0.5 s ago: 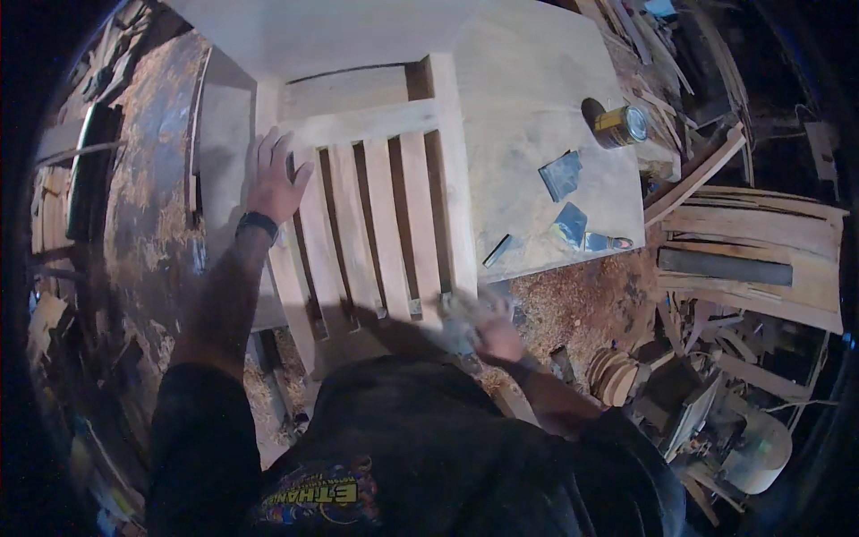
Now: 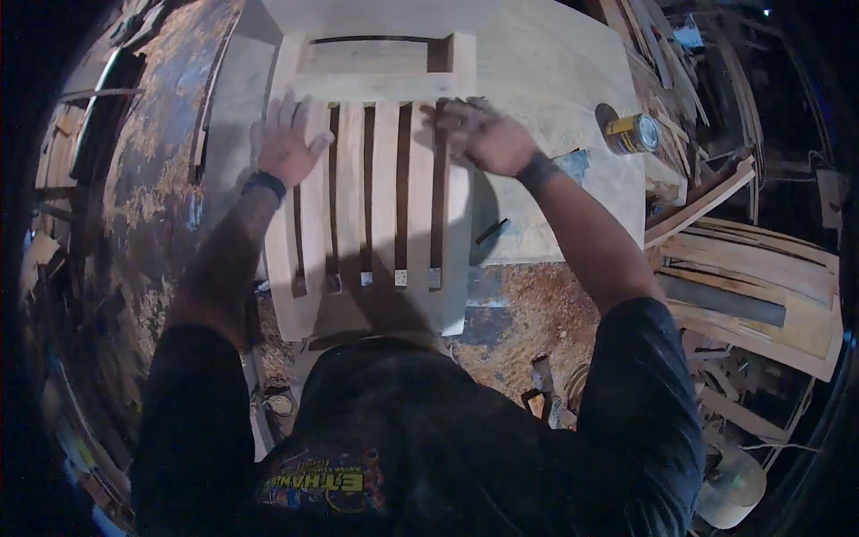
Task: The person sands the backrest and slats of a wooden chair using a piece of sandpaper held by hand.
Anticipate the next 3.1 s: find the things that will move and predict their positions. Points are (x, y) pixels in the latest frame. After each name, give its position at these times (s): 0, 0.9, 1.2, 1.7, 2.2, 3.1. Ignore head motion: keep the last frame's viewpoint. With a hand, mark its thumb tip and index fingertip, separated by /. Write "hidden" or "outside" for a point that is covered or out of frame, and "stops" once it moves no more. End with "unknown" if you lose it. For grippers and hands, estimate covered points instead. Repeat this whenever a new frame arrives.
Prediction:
small worn piece of sandpaper: (462, 126) (457, 162) (462, 189) (456, 169) (452, 181) (444, 249)
left hand: (323, 140)/(308, 100) (343, 244)/(313, 215) (360, 267)/(323, 260) (390, 269)/(352, 261) stops
right hand: (467, 152)/(453, 138) (473, 195)/(444, 189) (459, 199)/(436, 196) (450, 185)/(428, 180) (451, 201)/(435, 197) (454, 258)/(438, 267)

